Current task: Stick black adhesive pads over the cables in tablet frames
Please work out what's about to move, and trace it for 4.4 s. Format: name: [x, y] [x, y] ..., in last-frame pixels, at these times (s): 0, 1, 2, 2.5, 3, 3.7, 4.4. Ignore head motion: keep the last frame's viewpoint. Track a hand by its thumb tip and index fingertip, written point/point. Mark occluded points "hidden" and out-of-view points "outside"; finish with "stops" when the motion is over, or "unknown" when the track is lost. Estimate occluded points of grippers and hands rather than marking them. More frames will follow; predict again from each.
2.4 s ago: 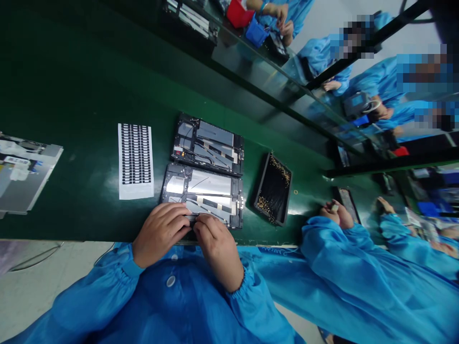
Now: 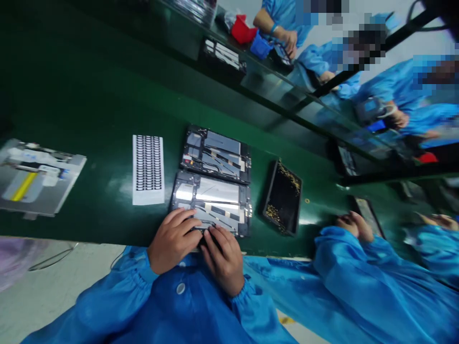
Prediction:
left hand: [199, 235]/[201, 238] [148, 195]/[152, 187] [230, 233]/[230, 234] [233, 234]/[234, 234] [233, 233]/[234, 234] [226, 239]/[232, 236] [224, 240]/[230, 239]
right hand: [207, 247]/[205, 233] [155, 188]/[157, 191] [240, 236]/[234, 233] [242, 237]/[236, 233] [244, 235]/[239, 233] [232, 247]/[239, 230] [230, 248]/[236, 231]

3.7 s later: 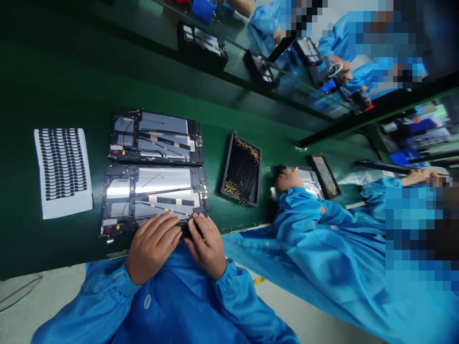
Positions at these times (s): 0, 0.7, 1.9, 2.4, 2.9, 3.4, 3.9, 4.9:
left hand: [176, 234]/[181, 230] [173, 236]/[180, 233] [118, 236]/[111, 226] [117, 231]/[115, 222] [116, 233]/[114, 222] [117, 233]/[116, 223] [115, 233]/[117, 225] [115, 235]/[118, 228]
right hand: [188, 240]/[188, 221] [186, 242]/[185, 224] [192, 228]/[194, 219] [191, 227]/[192, 220] [190, 228]/[191, 221] [198, 231]/[198, 223] [195, 229]/[196, 222] [191, 235]/[190, 225]

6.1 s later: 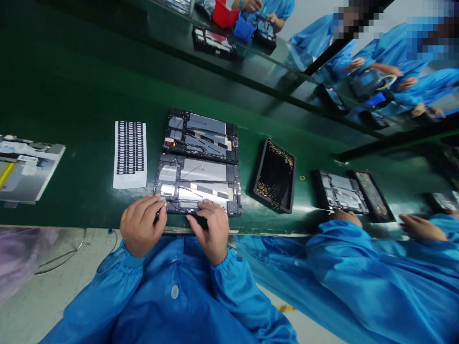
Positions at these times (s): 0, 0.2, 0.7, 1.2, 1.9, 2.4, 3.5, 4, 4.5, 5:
black tablet frame with cables: [198, 185] [198, 185] [198, 185] [198, 185] [198, 185] [198, 185] [202, 158] [198, 131] stops
left hand: [161, 209]/[164, 203] [162, 209]/[165, 203] [162, 210]/[165, 203] [162, 210]/[165, 203] [186, 211]/[183, 210] [177, 212]/[181, 211] [164, 188]/[149, 157] [167, 136]/[157, 122] [173, 147]/[155, 119] [177, 146]/[157, 119]
right hand: [192, 217]/[196, 215] [192, 215]/[194, 216] [191, 216]/[192, 210] [191, 224]/[188, 212] [196, 215]/[197, 211] [193, 225]/[189, 211] [251, 192]/[242, 183] [240, 150]/[234, 148] [231, 160]/[236, 147] [230, 156]/[245, 141]

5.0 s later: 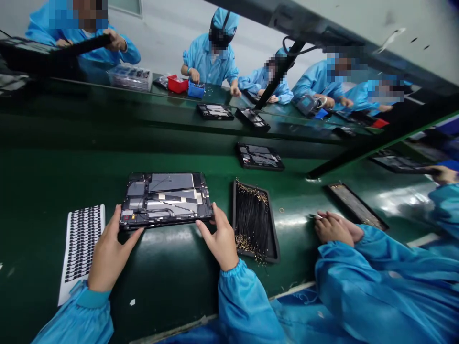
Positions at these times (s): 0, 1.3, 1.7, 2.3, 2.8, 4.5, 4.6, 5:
black tablet frame with cables: [260, 157] [260, 157] [260, 157] [260, 157] [260, 157] [212, 152] [209, 155] [205, 148]
left hand: [141, 227]/[119, 204] [141, 231]/[119, 208] [142, 230]/[121, 207] [157, 224]/[123, 205] [156, 222]/[121, 204] [195, 142]/[189, 142] unknown
right hand: [200, 222]/[213, 201] [197, 221]/[209, 206] [200, 221]/[209, 206] [203, 221]/[209, 207] [201, 220]/[209, 205] [235, 156]/[238, 155] [232, 157]/[235, 157] [236, 157]/[233, 160]

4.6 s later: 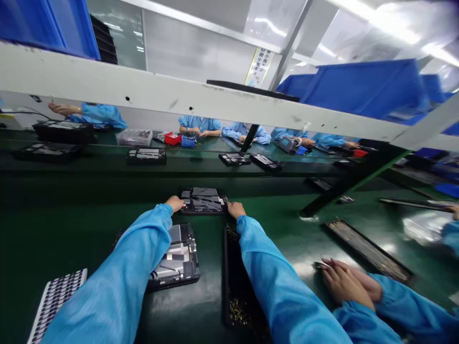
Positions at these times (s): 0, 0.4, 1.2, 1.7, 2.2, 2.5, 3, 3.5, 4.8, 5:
black tablet frame with cables: [203, 201] [194, 200] outside stops
right hand: [225, 202]/[229, 201] [224, 206]/[223, 208] outside outside outside outside outside outside outside outside

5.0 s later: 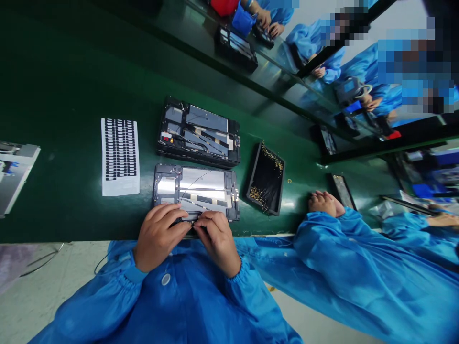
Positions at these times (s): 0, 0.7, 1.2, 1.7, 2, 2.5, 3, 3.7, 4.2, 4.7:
left hand: [186, 226]/[189, 228] [183, 230]/[189, 221] [108, 190]/[101, 156] [106, 191]/[85, 152] [107, 190]/[87, 150] [115, 188]/[110, 157] [221, 222]/[220, 222] [220, 222]/[220, 222] [220, 223]/[220, 223] [224, 220]/[222, 221]
right hand: [197, 227]/[194, 225] [195, 238]/[191, 226] [125, 195]/[126, 194] [107, 183]/[109, 183] [103, 174]/[102, 165] [233, 212]/[227, 212] [229, 225]/[224, 224] [227, 223]/[222, 222] [228, 223]/[222, 221] [232, 224]/[229, 221]

